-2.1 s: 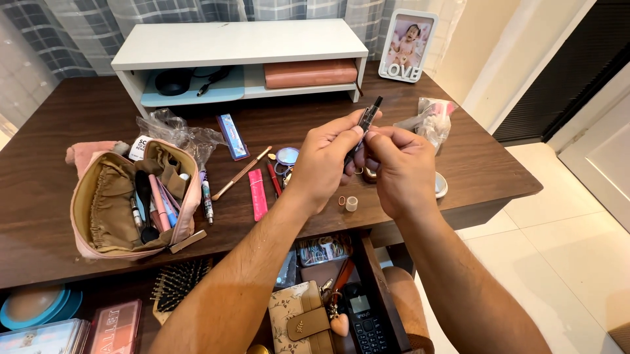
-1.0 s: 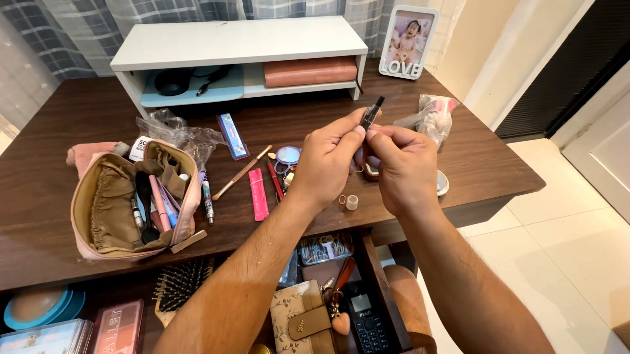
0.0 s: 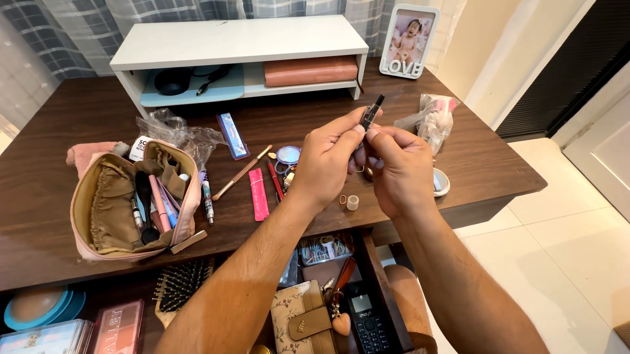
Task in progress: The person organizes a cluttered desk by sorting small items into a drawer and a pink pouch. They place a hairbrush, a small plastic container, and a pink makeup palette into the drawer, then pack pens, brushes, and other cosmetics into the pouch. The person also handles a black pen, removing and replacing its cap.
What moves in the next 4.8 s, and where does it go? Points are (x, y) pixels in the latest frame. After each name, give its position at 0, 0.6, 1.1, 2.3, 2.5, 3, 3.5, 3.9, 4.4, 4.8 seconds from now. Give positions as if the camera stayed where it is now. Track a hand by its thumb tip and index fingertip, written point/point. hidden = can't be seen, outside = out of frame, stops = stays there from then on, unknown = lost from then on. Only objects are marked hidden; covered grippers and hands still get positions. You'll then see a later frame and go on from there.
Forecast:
left hand: (360, 132)/(376, 111) (356, 129)/(373, 112) (352, 127)/(372, 107) (350, 129)/(370, 107) (351, 128)/(372, 107) (353, 123)/(372, 102) (357, 126)/(376, 104) (351, 120)/(370, 100) (353, 119)/(371, 103) (354, 126)/(371, 111)
right hand: (368, 134)/(361, 135) (366, 128)/(362, 135) (367, 126)/(366, 140) (368, 127)/(364, 142) (369, 129)/(364, 140) (363, 134)/(362, 126) (368, 127)/(367, 133) (364, 133)/(368, 131) (359, 143)/(360, 143) (362, 146)/(359, 146)

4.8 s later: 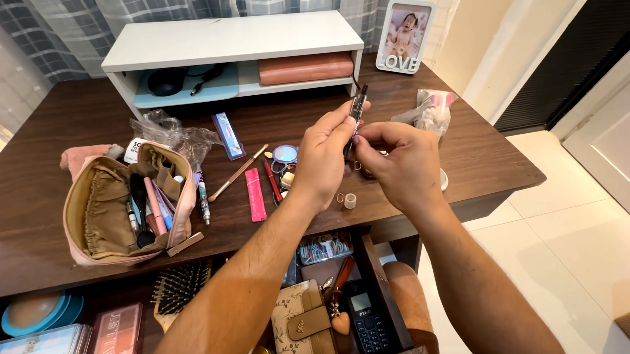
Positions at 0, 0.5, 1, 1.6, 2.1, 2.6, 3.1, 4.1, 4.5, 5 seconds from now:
black pen: (352, 130) (354, 134) (354, 135) (353, 135) (346, 135) (352, 137) (353, 138) (354, 139) (351, 143) (350, 147)
left hand: (349, 123)/(365, 108) (353, 127)/(369, 111) (352, 126)/(370, 112) (351, 127)/(366, 114) (342, 129)/(358, 115) (351, 130)/(367, 111) (351, 131)/(367, 117) (350, 132)/(366, 114) (347, 135)/(363, 123) (349, 130)/(366, 118)
right hand: (357, 143)/(354, 143) (359, 142)/(357, 147) (360, 145)/(359, 151) (358, 143)/(355, 141) (352, 147)/(349, 142) (357, 146)/(356, 145) (359, 144)/(358, 147) (357, 146)/(358, 148) (376, 129)/(377, 130) (361, 149)/(362, 153)

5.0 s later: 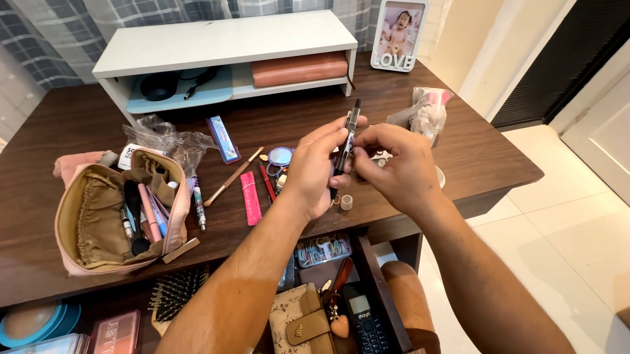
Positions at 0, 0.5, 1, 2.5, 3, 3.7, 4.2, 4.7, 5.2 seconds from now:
black pen: (345, 148) (344, 146) (342, 150) (359, 131) (348, 134) (400, 117) (436, 101) (402, 116) (346, 130)
left hand: (344, 130)/(361, 118) (345, 129)/(362, 115) (341, 134)/(358, 120) (373, 140)/(375, 134) (367, 137)/(372, 126) (415, 131)/(416, 119) (446, 117)/(435, 112) (425, 88)/(423, 100) (345, 92)/(360, 97)
right hand: (357, 149)/(357, 153) (353, 148)/(355, 153) (376, 137)/(375, 140) (376, 141)/(376, 140) (391, 137)/(383, 134) (438, 128)/(441, 131) (459, 115)/(452, 120) (454, 114)/(453, 108) (363, 122)/(356, 116)

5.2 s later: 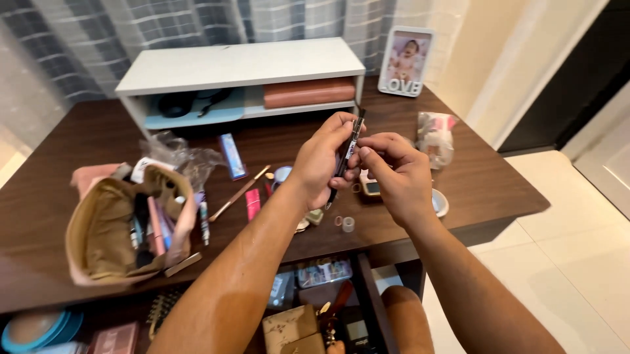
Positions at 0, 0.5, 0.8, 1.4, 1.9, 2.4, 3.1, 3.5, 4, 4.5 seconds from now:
black pen: (348, 156) (325, 158) (326, 156) (333, 154) (343, 150) (344, 151) (344, 151) (344, 151) (345, 169) (345, 168)
left hand: (348, 121)/(362, 126) (321, 127)/(340, 132) (319, 128)/(337, 131) (323, 131)/(343, 131) (333, 129)/(351, 127) (333, 131)/(353, 130) (333, 136)/(351, 133) (334, 135)/(352, 131) (339, 137)/(357, 135) (340, 139)/(356, 135)
right hand: (364, 150)/(358, 144) (328, 155)/(330, 145) (330, 151)/(329, 147) (334, 154)/(333, 151) (341, 149)/(344, 146) (343, 153)/(345, 151) (343, 157)/(342, 155) (345, 155)/(345, 152) (347, 171)/(350, 167) (355, 165)/(351, 161)

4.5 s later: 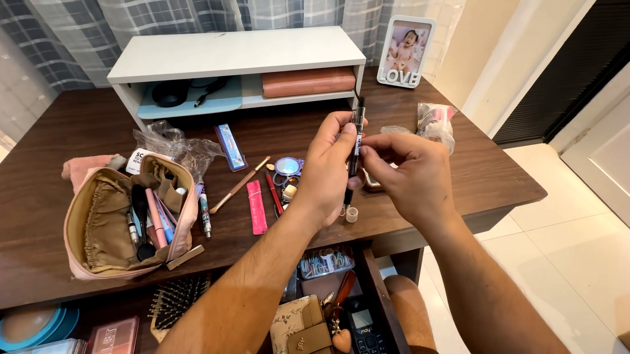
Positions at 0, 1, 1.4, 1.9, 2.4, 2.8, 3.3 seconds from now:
black pen: (354, 154) (360, 161) (366, 167) (369, 165) (370, 165) (372, 149) (361, 151)
left hand: (350, 124)/(365, 121) (356, 132)/(376, 131) (366, 139)/(381, 137) (354, 178)/(372, 170) (355, 176)/(373, 169) (352, 135)/(345, 115) (359, 131)/(359, 135)
right hand: (365, 151)/(361, 147) (374, 147)/(373, 149) (373, 147)/(370, 130) (386, 162)/(384, 155) (387, 163)/(380, 157) (380, 166)/(387, 155) (369, 158)/(370, 152)

